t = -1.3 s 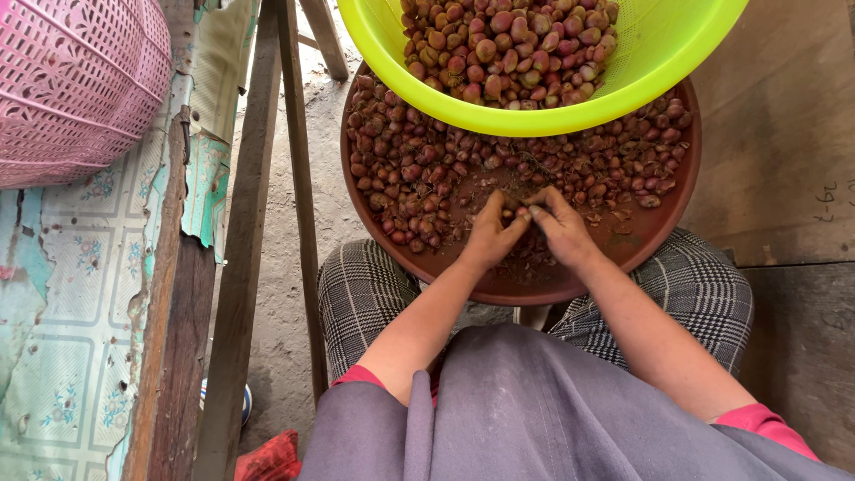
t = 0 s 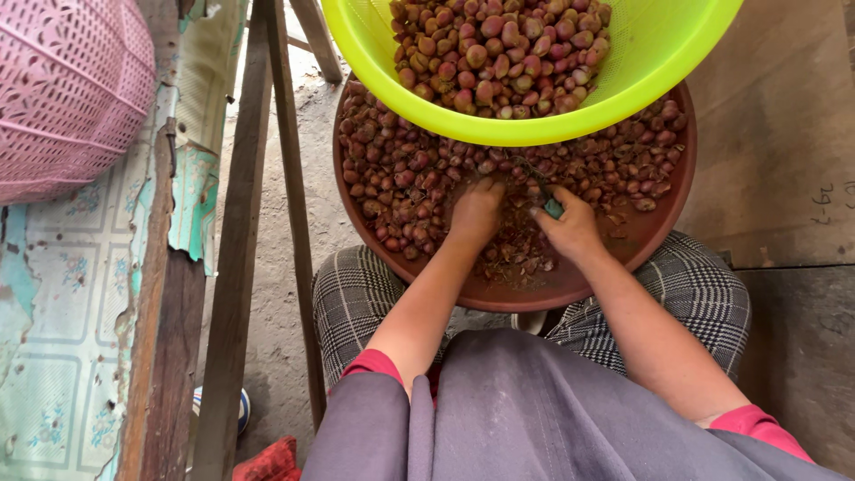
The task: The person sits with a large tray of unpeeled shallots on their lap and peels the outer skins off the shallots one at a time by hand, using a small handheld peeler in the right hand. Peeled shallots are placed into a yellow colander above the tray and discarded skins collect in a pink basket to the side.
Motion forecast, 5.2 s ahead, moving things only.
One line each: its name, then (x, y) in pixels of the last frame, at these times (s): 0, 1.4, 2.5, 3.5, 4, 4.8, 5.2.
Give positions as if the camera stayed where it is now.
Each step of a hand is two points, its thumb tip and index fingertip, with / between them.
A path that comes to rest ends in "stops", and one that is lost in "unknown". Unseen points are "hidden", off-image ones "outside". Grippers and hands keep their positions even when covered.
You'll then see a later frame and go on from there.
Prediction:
small knife with teal handle: (546, 198) (547, 208) hidden (567, 224) (628, 217) (519, 276) (542, 243)
left hand: (496, 203)/(500, 190) (515, 213)/(514, 210) (511, 210)/(505, 204) (507, 240)/(509, 227) (491, 99)/(554, 108) (455, 252)/(464, 238) (484, 229)/(478, 225)
right hand: (534, 211)/(538, 193) (523, 226)/(528, 208) (531, 221)/(523, 197) (547, 234)/(553, 205) (592, 225)/(609, 175) (522, 290)/(517, 261) (524, 252)/(529, 228)

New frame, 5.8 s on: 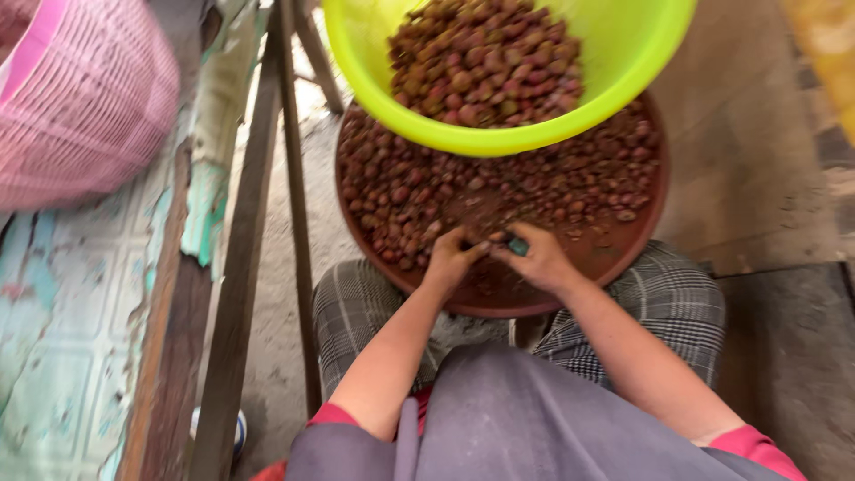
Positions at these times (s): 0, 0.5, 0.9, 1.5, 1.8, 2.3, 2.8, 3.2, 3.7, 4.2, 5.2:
small red shallot: (484, 246) (494, 245) (493, 237) (490, 239) (493, 246) (499, 240) (486, 233) (486, 232) (495, 236) (485, 237) (484, 228)
left hand: (488, 245)/(484, 243) (491, 247)/(485, 241) (487, 240)/(482, 232) (482, 238)/(480, 234) (490, 246)/(488, 241) (487, 243)/(491, 235) (478, 235)/(475, 226) (480, 234)/(475, 230) (492, 242)/(490, 234) (482, 239)/(482, 222) (486, 236)/(486, 219)
right hand: (494, 251)/(495, 236) (499, 249)/(499, 235) (507, 239)/(497, 226) (504, 245)/(496, 228) (502, 240)/(497, 235) (512, 234)/(510, 219) (508, 240)/(495, 229) (505, 242)/(494, 227) (514, 232)/(503, 226) (510, 237)/(502, 228) (506, 240)/(497, 220)

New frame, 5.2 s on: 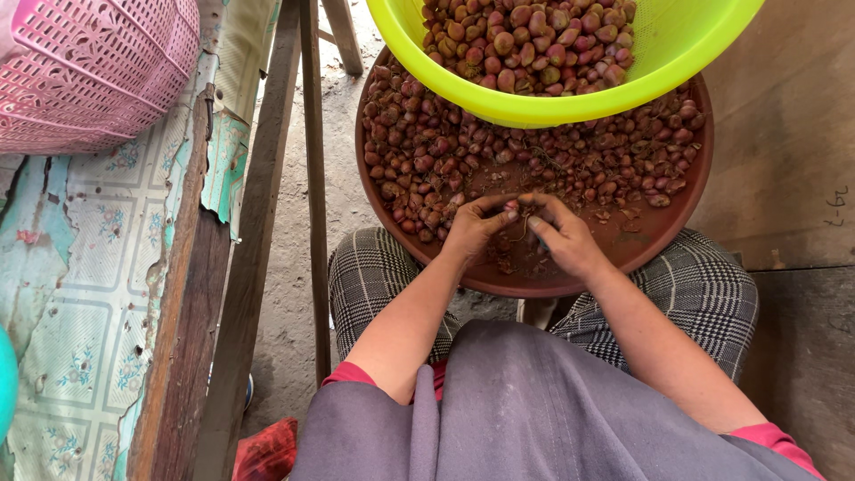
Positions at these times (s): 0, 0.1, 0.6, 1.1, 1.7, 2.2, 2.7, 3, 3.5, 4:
small knife with teal handle: hidden hidden (537, 230) hidden hidden hidden hidden (560, 207) stops
left hand: (513, 215)/(514, 198) (511, 215)/(511, 200) (511, 215)/(511, 202) (510, 214)/(505, 202) (508, 213)/(503, 202) (507, 213)/(502, 195) (510, 210)/(503, 196) (520, 219)/(514, 201) (518, 219)/(516, 208) (460, 186)/(455, 166)
right hand: (535, 221)/(526, 199) (534, 218)/(525, 201) (534, 216)/(523, 198) (534, 216)/(523, 201) (531, 220)/(520, 201) (533, 215)/(522, 199) (544, 204)/(542, 186) (535, 220)/(552, 171) (529, 224)/(538, 183) (540, 221)/(544, 198)

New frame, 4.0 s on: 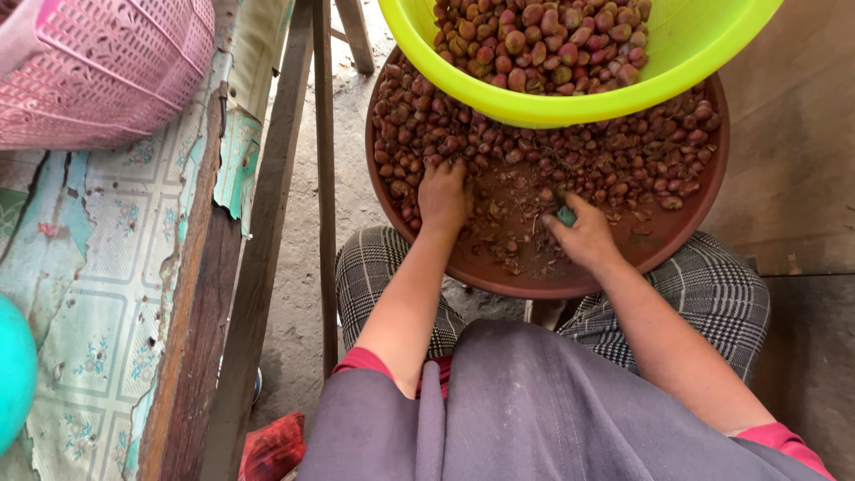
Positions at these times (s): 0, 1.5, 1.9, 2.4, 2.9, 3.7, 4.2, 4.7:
small knife with teal handle: (562, 210) (547, 226) (570, 202) (564, 200) (562, 195) (576, 195) (570, 201) (581, 201)
left hand: (466, 185)/(462, 165) (532, 217)/(528, 210) (528, 209)/(531, 202) (479, 195)/(483, 187) (523, 202)/(520, 194) (531, 211)/(534, 203) (536, 212)/(541, 208) (550, 108)/(515, 33)
right hand: (546, 221)/(551, 199) (543, 208)/(538, 204) (545, 215)/(561, 170) (546, 209)/(553, 184) (537, 206)/(549, 174) (551, 203)/(558, 179) (551, 206)/(556, 185) (561, 211)/(562, 191)

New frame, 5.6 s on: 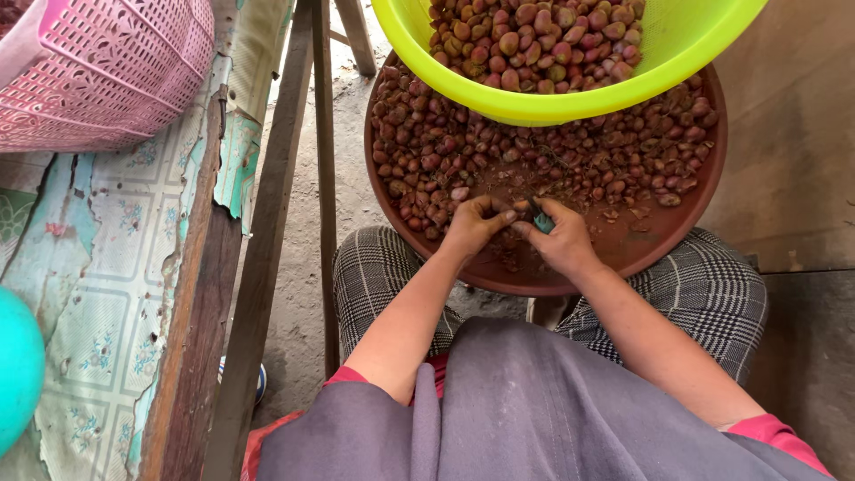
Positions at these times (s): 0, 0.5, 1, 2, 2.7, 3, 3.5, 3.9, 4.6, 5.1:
small knife with teal handle: (540, 216) (612, 147) (531, 234) hidden (537, 238) (547, 230) (547, 224) (554, 224) (554, 232) (554, 238)
small red shallot: hidden hidden hidden hidden hidden hidden hidden (523, 222) (523, 225) (546, 7)
left hand: (510, 214)/(509, 214) (502, 233)/(503, 222) (511, 225)/(509, 227) (504, 233)/(498, 229) (503, 233)/(508, 225) (504, 229)/(509, 222) (470, 200)/(459, 181) (520, 223)/(519, 217) (525, 228)/(519, 222) (538, 58)/outside
right hand: (518, 228)/(521, 208) (571, 167)/(573, 131) (512, 242)/(518, 224) (516, 239)/(516, 224) (512, 241)/(532, 202) (527, 235)/(539, 204) (526, 229)/(533, 206) (536, 219)/(541, 214) (538, 224)/(532, 211) (557, 217)/(546, 201)

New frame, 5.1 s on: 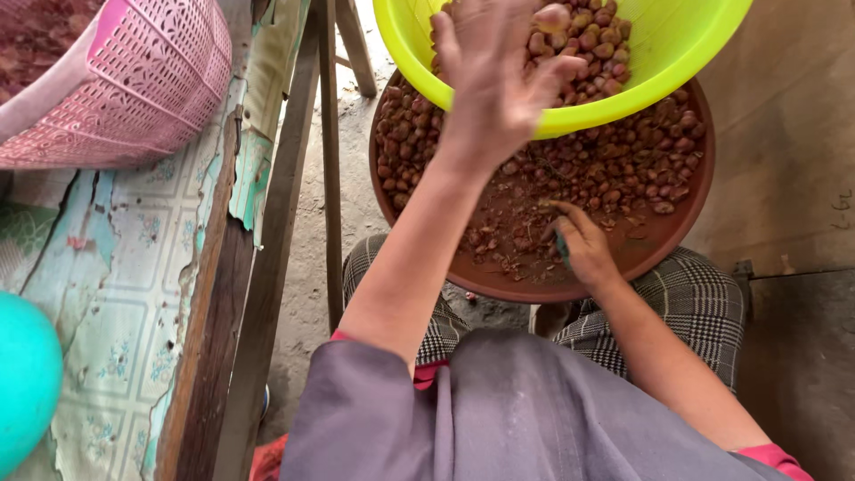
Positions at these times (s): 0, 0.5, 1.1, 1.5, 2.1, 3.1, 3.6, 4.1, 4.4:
left hand: (544, 65)/(513, 6) (462, 200)/(466, 190) (470, 204)/(477, 194) (515, 222)/(520, 221) (529, 233)/(531, 230) (522, 227)/(518, 215) (521, 222)/(523, 211) stops
right hand: (562, 220)/(551, 206) (563, 217)/(553, 202) (556, 218)/(547, 207) (533, 235)/(550, 193) (543, 231)/(551, 202) (546, 233)/(538, 214) (556, 224)/(543, 207) (548, 232)/(537, 215) (551, 225)/(540, 209)

